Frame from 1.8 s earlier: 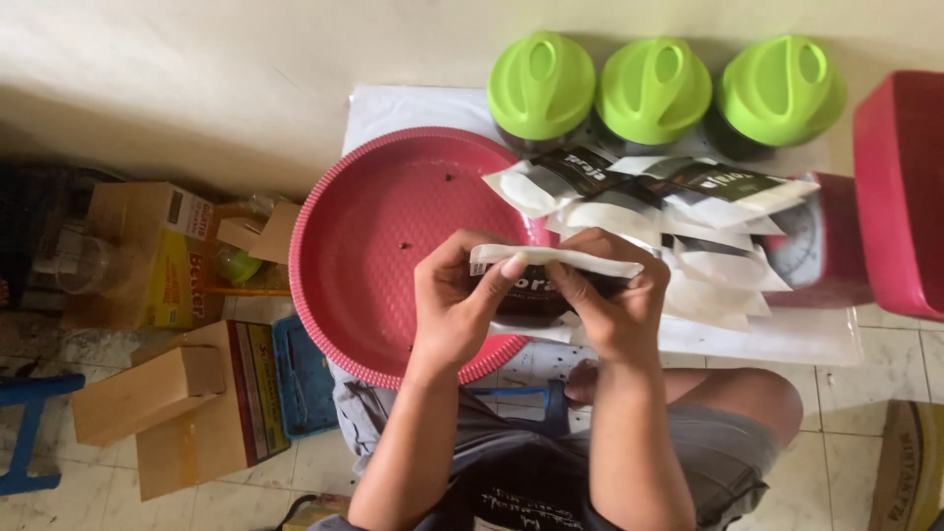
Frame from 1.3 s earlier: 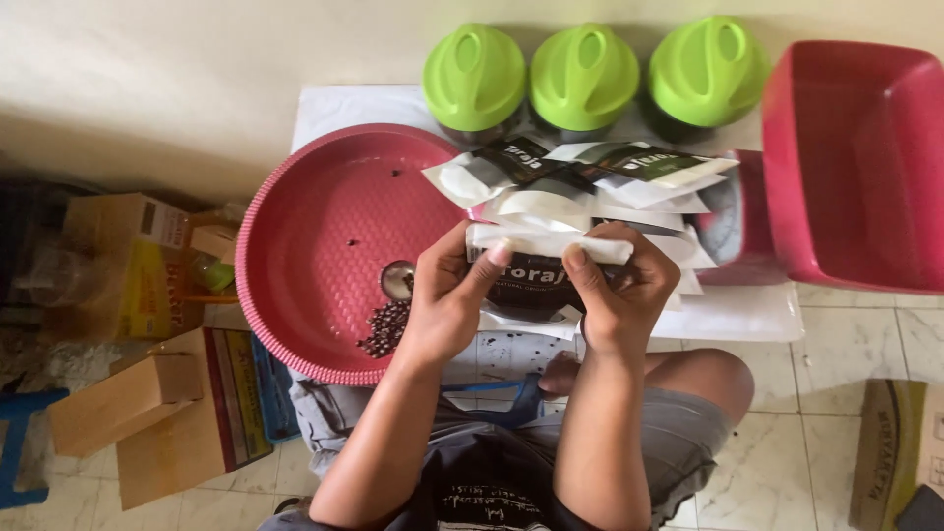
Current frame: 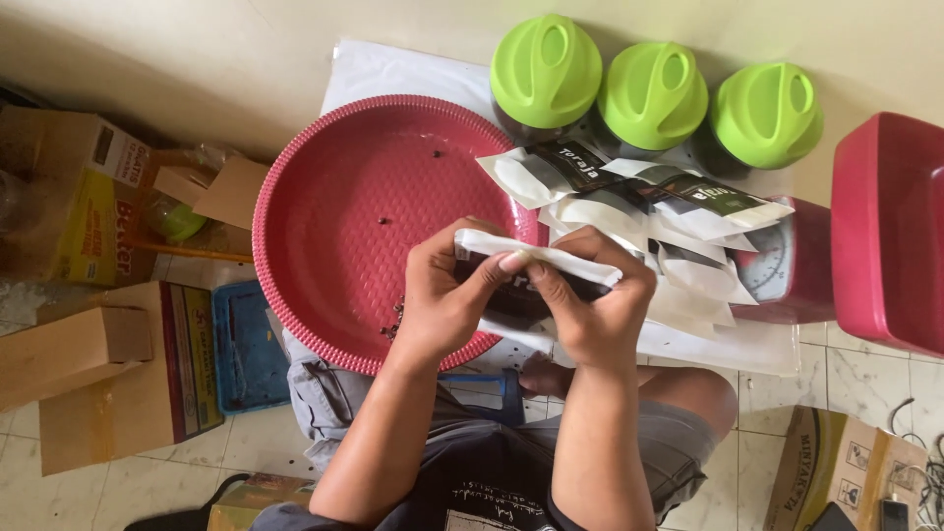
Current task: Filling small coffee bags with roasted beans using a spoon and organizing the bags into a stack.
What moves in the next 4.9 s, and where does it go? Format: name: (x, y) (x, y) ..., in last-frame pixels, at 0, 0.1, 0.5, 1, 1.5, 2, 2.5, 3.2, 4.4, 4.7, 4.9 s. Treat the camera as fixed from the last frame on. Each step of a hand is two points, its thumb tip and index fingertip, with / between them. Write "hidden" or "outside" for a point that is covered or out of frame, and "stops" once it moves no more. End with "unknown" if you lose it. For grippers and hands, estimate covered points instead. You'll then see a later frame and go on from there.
black and white Toraja coffee pouch: (528, 280) (520, 277) (507, 273) (512, 296) (534, 298) (536, 295) (515, 276) (485, 198) (678, 166) stops
metal spoon: (497, 293) (497, 293) (497, 293) (497, 293) (497, 293) (497, 293) (497, 293) (497, 293) (466, 284) (452, 271) (456, 230)
left hand: (523, 254)/(517, 252) (513, 257)/(496, 251) (449, 240)/(452, 247) (508, 261)/(485, 260) (549, 290)/(538, 293) (548, 278)/(509, 288) (494, 236)/(494, 255) (481, 227)/(464, 196) (321, 248)/(293, 226) stops
right hand: (527, 254)/(539, 263) (524, 252)/(548, 259) (554, 234)/(543, 264) (530, 275)/(543, 277) (538, 291)/(551, 295) (591, 272)/(612, 290) (597, 265)/(586, 278) (597, 256)/(595, 238) (489, 302)/(504, 298) (479, 295)/(479, 291) (491, 280)/(475, 253)

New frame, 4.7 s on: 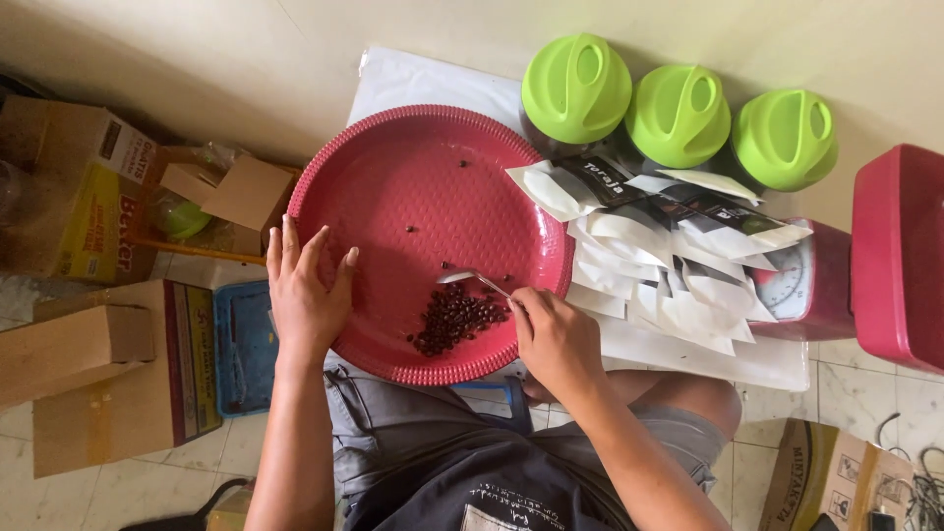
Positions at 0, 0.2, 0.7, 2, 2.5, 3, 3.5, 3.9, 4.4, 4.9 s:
metal spoon: (485, 282) (494, 242) (445, 210) (472, 236) (522, 286) (547, 300) (487, 336) (484, 342) (543, 289) (495, 338)
left hand: (354, 250)/(326, 230) (356, 253)/(327, 229) (317, 258)/(318, 219) (353, 274)/(371, 248) (393, 293)/(415, 267) (405, 339)/(414, 336) (430, 349)/(449, 349) (409, 331)/(440, 314) (408, 322)/(416, 291) (440, 347)/(462, 331)
right hand: (512, 306)/(511, 302) (527, 292)/(510, 265) (489, 274)/(464, 219) (512, 267)/(481, 246) (577, 315)/(541, 298) (577, 369)/(560, 323) (527, 376)/(510, 356) (527, 356)/(506, 353) (571, 334)/(555, 314) (533, 372)/(517, 359)

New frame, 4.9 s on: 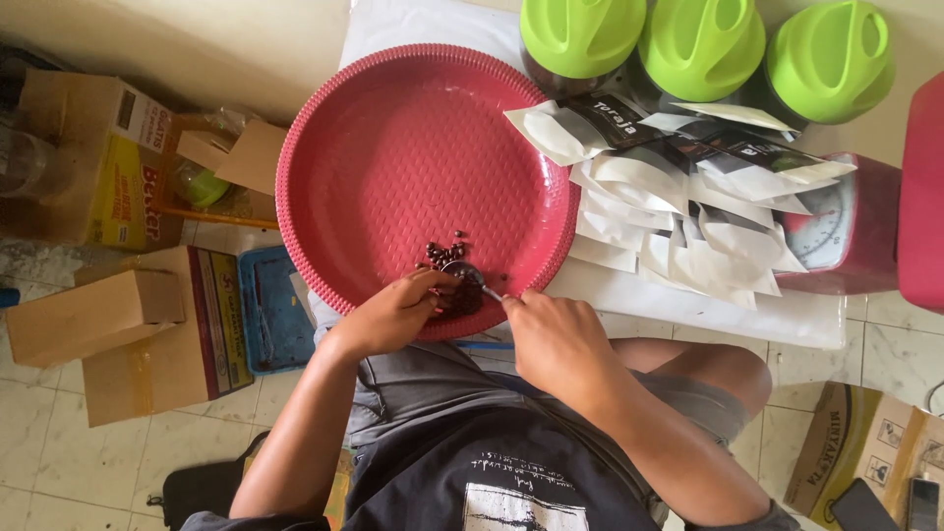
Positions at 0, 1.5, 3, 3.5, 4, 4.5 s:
metal spoon: (490, 292) (539, 269) outside outside (471, 234) (460, 274)
left hand: (434, 302)/(458, 286) (419, 270)/(450, 238) (497, 253)/(525, 233) (446, 238)/(473, 213) (370, 246)/(388, 208) (371, 242)/(389, 202)
right hand: (528, 327)/(514, 314) (581, 292)/(569, 282) outside outside (507, 271)/(486, 247) (503, 298)/(482, 291)

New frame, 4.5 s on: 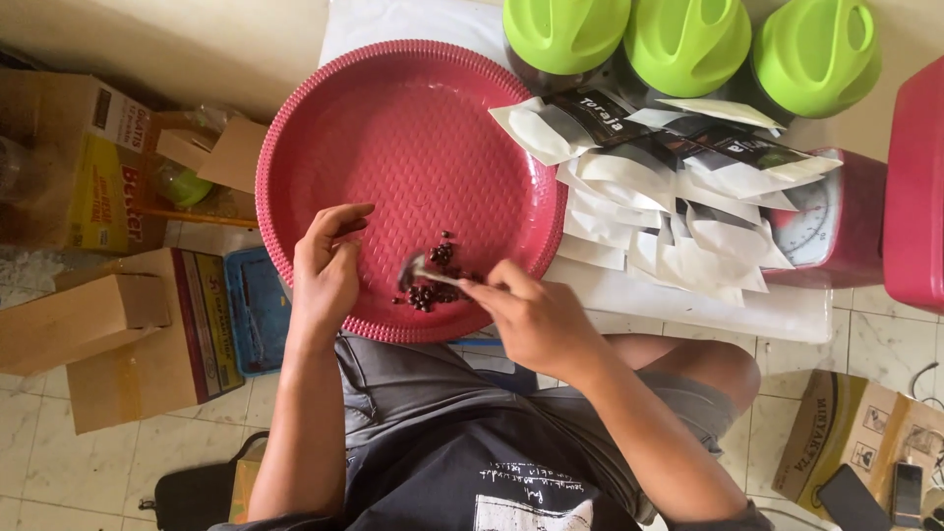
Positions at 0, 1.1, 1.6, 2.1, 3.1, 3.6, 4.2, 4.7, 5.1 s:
metal spoon: (445, 279) (502, 273) (539, 248) (511, 287) (523, 280) (573, 278) outside outside (590, 238)
left hand: (354, 248)/(371, 206) (394, 278)/(412, 253) (419, 289)/(431, 262) (432, 296)/(446, 282) (393, 270)/(414, 226) (419, 268)/(441, 225) (456, 256)/(473, 228) (412, 238)/(431, 208) (380, 241)/(387, 206)
right hand: (490, 302)/(468, 295) (541, 289)/(530, 282) (556, 268)/(548, 260) (525, 304)/(523, 306) (569, 265)/(547, 283) (633, 262)/(605, 280) outside outside (635, 294)/(620, 295)

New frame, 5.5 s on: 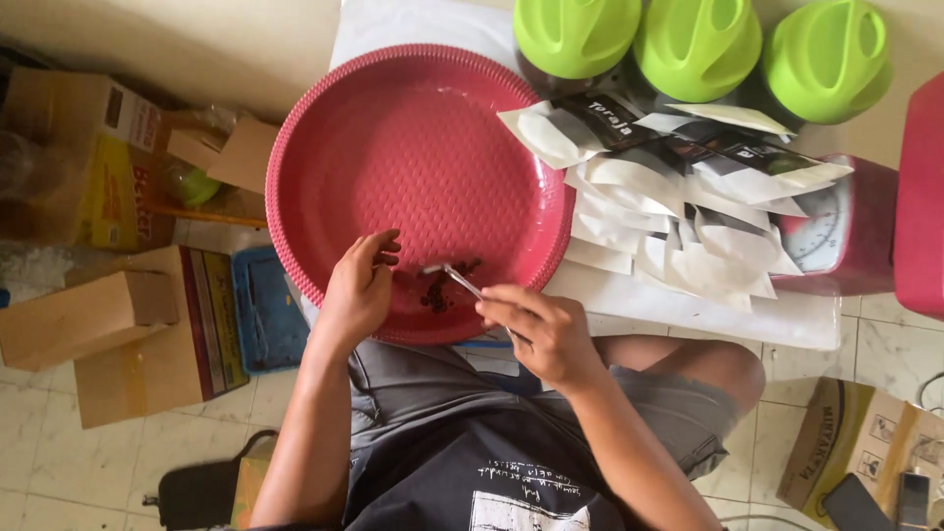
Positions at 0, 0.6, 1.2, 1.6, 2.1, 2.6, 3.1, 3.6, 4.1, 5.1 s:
metal spoon: (466, 285) (498, 298) (485, 301) (513, 269) (477, 289) (472, 300) (472, 300) (467, 302) (465, 300) outside
left hand: (382, 268)/(399, 233) (416, 302)/(428, 293) (391, 283)/(422, 256) (398, 284)/(419, 258) (400, 297)/(418, 284) (407, 302)/(433, 298) (392, 306)/(414, 310) (391, 302)/(418, 295) (393, 305)/(416, 301) (468, 270)/(498, 263)
right hand: (494, 312)/(478, 309) (523, 321)/(517, 325) (526, 289)/(510, 303) (554, 267)/(535, 279) (501, 302)/(493, 305) (501, 297)/(490, 306) (504, 289)/(492, 301) (486, 309)/(481, 314) (498, 291)/(487, 303) outside

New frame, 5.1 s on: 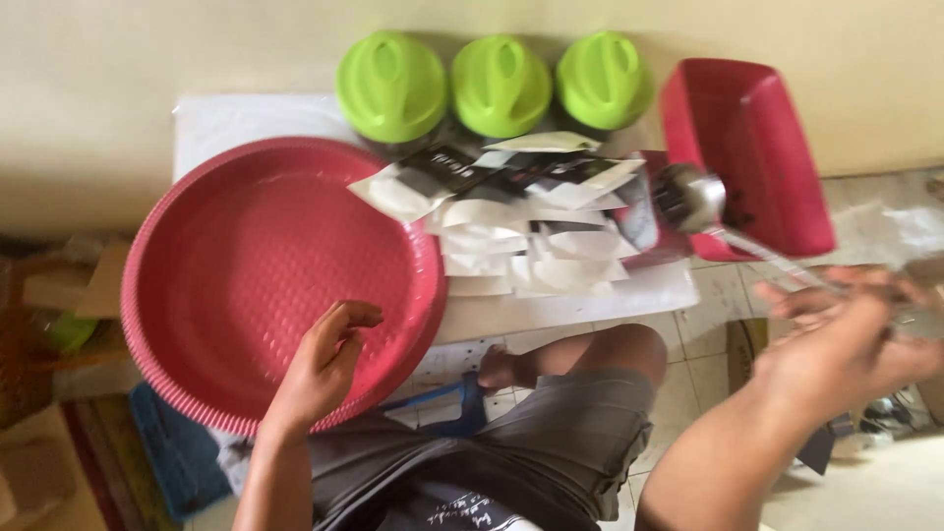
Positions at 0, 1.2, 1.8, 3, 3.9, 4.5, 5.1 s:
black and white Toraja coffee pouch: (543, 145) (543, 145) (543, 145) (536, 146) (340, 256) stops
black and white Toraja coffee pouch: (417, 181) (417, 181) (417, 181) (253, 267) stops
black and white Toraja coffee pouch: (580, 178) (580, 178) (580, 178) (580, 178) (580, 178) (574, 182) (367, 255)
metal spoon: (760, 251) (387, 339) (361, 364) stops
left hand: (352, 336)/(380, 320) (245, 357)/(262, 326) (322, 312)/(337, 287) (229, 300)/(181, 280) (247, 312)/(224, 288) (352, 293)/(344, 271) (249, 295)/(250, 281)
right hand: (861, 293)/(888, 286) (426, 327)/(412, 340) (414, 260)/(417, 237) (570, 153)/(561, 141) (428, 229)/(424, 199) (599, 218)/(567, 203) (405, 264)/(405, 303)

